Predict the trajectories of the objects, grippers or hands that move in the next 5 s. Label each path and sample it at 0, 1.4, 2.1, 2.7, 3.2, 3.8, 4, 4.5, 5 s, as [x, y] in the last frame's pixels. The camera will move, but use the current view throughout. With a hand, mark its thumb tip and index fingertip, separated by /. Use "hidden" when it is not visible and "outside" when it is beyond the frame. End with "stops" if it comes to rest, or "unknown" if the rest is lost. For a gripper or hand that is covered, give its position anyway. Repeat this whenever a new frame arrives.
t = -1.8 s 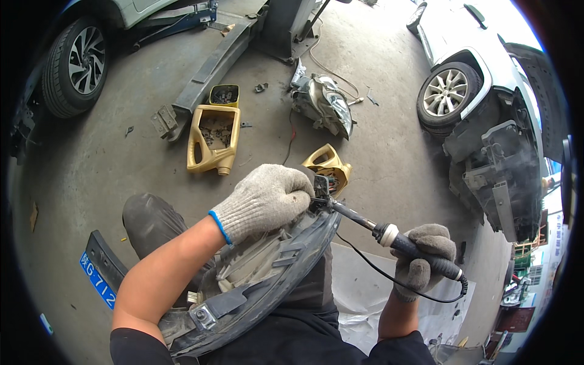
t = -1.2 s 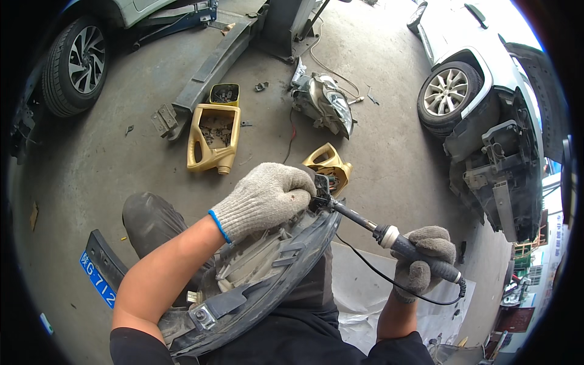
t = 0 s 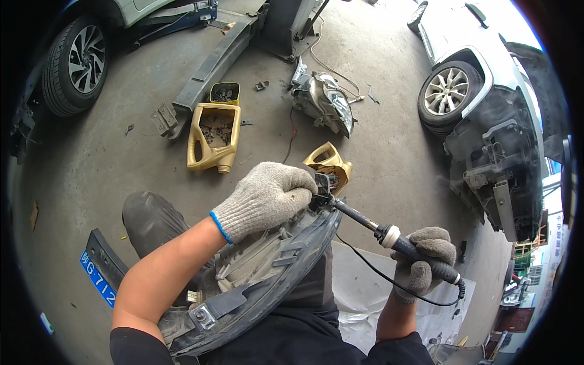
thin black plastic welding rod: [318, 195] [318, 195] [318, 195] [317, 196] [318, 195] [313, 176] [293, 162] [295, 177] [296, 181]
dusty gray and black headlight assembly: [255, 276] [256, 275] [255, 276] [255, 276] [255, 276] [256, 275] [256, 275] [267, 273] [270, 273]
left hand: [307, 197]/[312, 192] [307, 197]/[311, 192] [306, 197]/[309, 190] [307, 197]/[310, 190] [306, 196]/[309, 190] [299, 179]/[303, 179] [284, 172]/[287, 168] [288, 190]/[291, 186] [288, 192]/[292, 192]
right hand: [417, 272]/[423, 243] [416, 270]/[423, 243] [417, 270]/[422, 242] [417, 269]/[422, 241] [417, 269]/[422, 242] [426, 267]/[429, 240] [425, 268]/[430, 241] [415, 265]/[426, 237] [425, 262]/[430, 233]

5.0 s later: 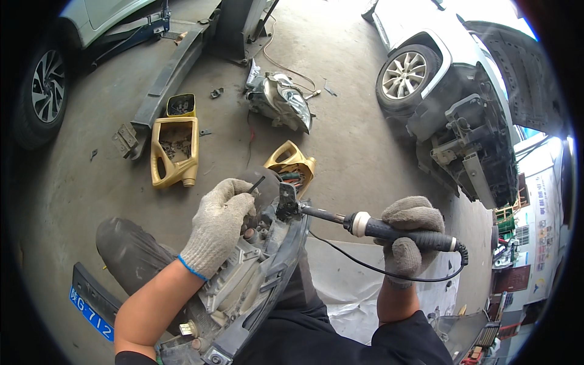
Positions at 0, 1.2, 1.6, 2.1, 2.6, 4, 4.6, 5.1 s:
corded soldering iron: [364, 224] [399, 210] [388, 229] [372, 240] [374, 237] [377, 206] [381, 196] [367, 197]
right hand: [398, 247]/[399, 218] [435, 269]/[429, 229] [419, 259]/[426, 233] [405, 260]/[405, 255] [405, 259]/[404, 252] [416, 216]/[413, 205] [421, 203]/[416, 190] [407, 200]/[400, 186]

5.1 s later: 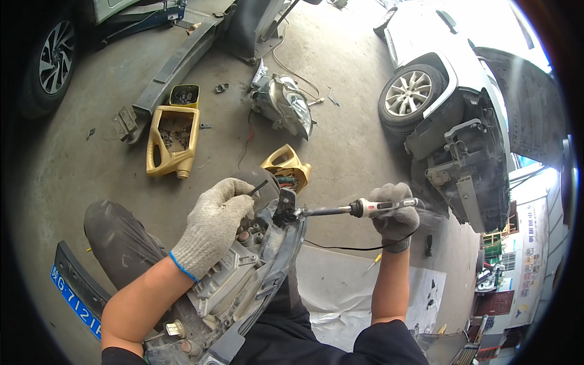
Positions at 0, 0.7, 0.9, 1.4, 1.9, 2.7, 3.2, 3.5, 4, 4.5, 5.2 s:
corded soldering iron: [362, 208] [362, 205] [367, 207] [359, 214] [358, 220] [371, 253] [358, 259] [366, 253] [369, 245] [362, 252] [362, 247]
thin black plastic welding rod: [257, 188] [257, 188] [257, 189] [246, 186] [245, 186] [248, 186] [251, 186] stops
left hand: [249, 201]/[254, 197] [247, 200]/[253, 197] [246, 201]/[252, 198] [237, 196]/[244, 192] [237, 197]/[243, 192] [240, 195]/[245, 194] [243, 197]/[248, 193] stops
right hand: [402, 215]/[396, 201] [397, 210]/[392, 196] [402, 211]/[396, 189] [402, 208]/[389, 203] [403, 215]/[390, 212] [406, 298]/[411, 261] [363, 323]/[395, 284] [389, 293]/[405, 267] [394, 269]/[408, 262] [387, 275]/[399, 271] [389, 271]/[400, 267]

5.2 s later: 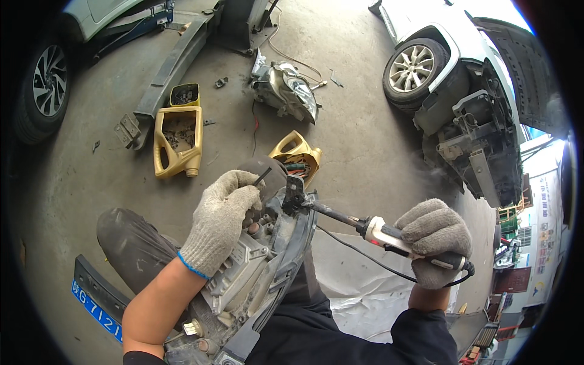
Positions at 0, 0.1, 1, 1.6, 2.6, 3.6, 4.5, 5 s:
corded soldering iron: [376, 231] [377, 230] [401, 198] [378, 208] [395, 182] [318, 154] [313, 152] [310, 149]
thin black plastic welding rod: [261, 177] [261, 177] [257, 178] [252, 177] [261, 183] [261, 160] [268, 166] [274, 166]
dusty gray and black headlight assembly: [250, 276] [250, 276] [250, 275] [247, 279] [250, 280] [264, 270] [248, 268] [250, 275]
left hand: [253, 190]/[259, 187] [253, 190]/[259, 187] [249, 188]/[256, 186] [242, 189]/[249, 185] [253, 194]/[259, 191] [268, 170]/[269, 172] [274, 174]/[281, 173] [277, 176]/[283, 171]
right hand: [406, 254]/[417, 250] [408, 255]/[419, 248] [450, 203]/[443, 185] [426, 205]/[418, 195] [443, 196]/[423, 182] [302, 185]/[321, 161] [308, 186]/[322, 163] [315, 188]/[331, 160]

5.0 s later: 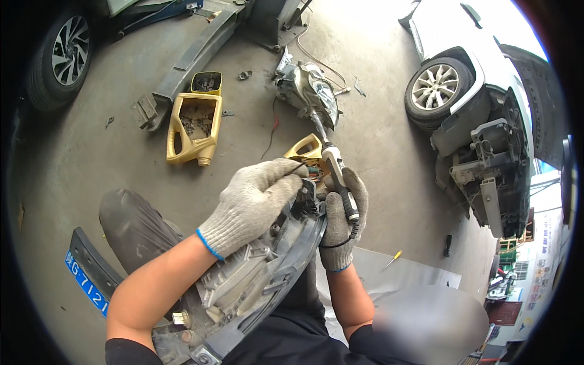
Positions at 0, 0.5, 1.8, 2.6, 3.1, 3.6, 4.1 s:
corded soldering iron: [332, 157] [340, 158] [411, 215] [324, 147] [317, 150] [345, 167] [399, 155]
thin black plastic welding rod: [294, 170] [275, 172] [281, 207] [240, 194] [149, 214] [81, 229] [25, 146]
dusty gray and black headlight assembly: [253, 276] [257, 277] [257, 292] [256, 275] [248, 277] [214, 276] [206, 268]
left hand: [296, 180]/[302, 176] [275, 180]/[279, 174] [257, 210]/[270, 199] [228, 210]/[237, 211] [151, 341]/[143, 322] [88, 248]/[88, 238] [34, 166]/[37, 156]
right hand: [331, 197]/[351, 171] [337, 196]/[354, 173] [464, 261]/[462, 204] [332, 183]/[346, 158] [317, 180]/[324, 157] [331, 225]/[351, 192] [375, 250]/[404, 209]

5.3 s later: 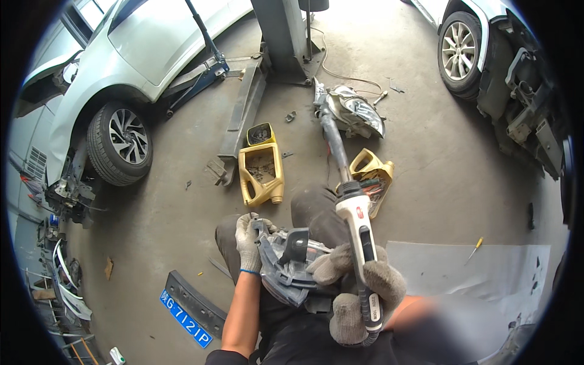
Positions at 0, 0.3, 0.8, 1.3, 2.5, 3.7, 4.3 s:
corded soldering iron: [355, 211] [329, 204] [373, 165] [406, 168] [356, 218] [346, 230] [405, 142]
thin black plastic welding rod: [251, 213] [233, 212] [222, 238] [231, 229] [239, 229] [247, 217] hidden
dusty gray and black headlight assembly: [292, 267] [279, 266] [270, 244] [270, 244] [270, 244] [270, 244] hidden
left hand: [254, 219]/[255, 216] [240, 219]/[240, 216] [222, 251]/[219, 238] [219, 245]/[220, 229] [214, 230]/[222, 217] [220, 218]/[226, 201] [289, 70]/[291, 68]
right hand: [331, 303]/[369, 260] [325, 278]/[347, 238] [415, 204]/[412, 162] [461, 185]/[439, 147] [412, 221]/[390, 193] [397, 238]/[379, 209] [426, 152]/[419, 136]

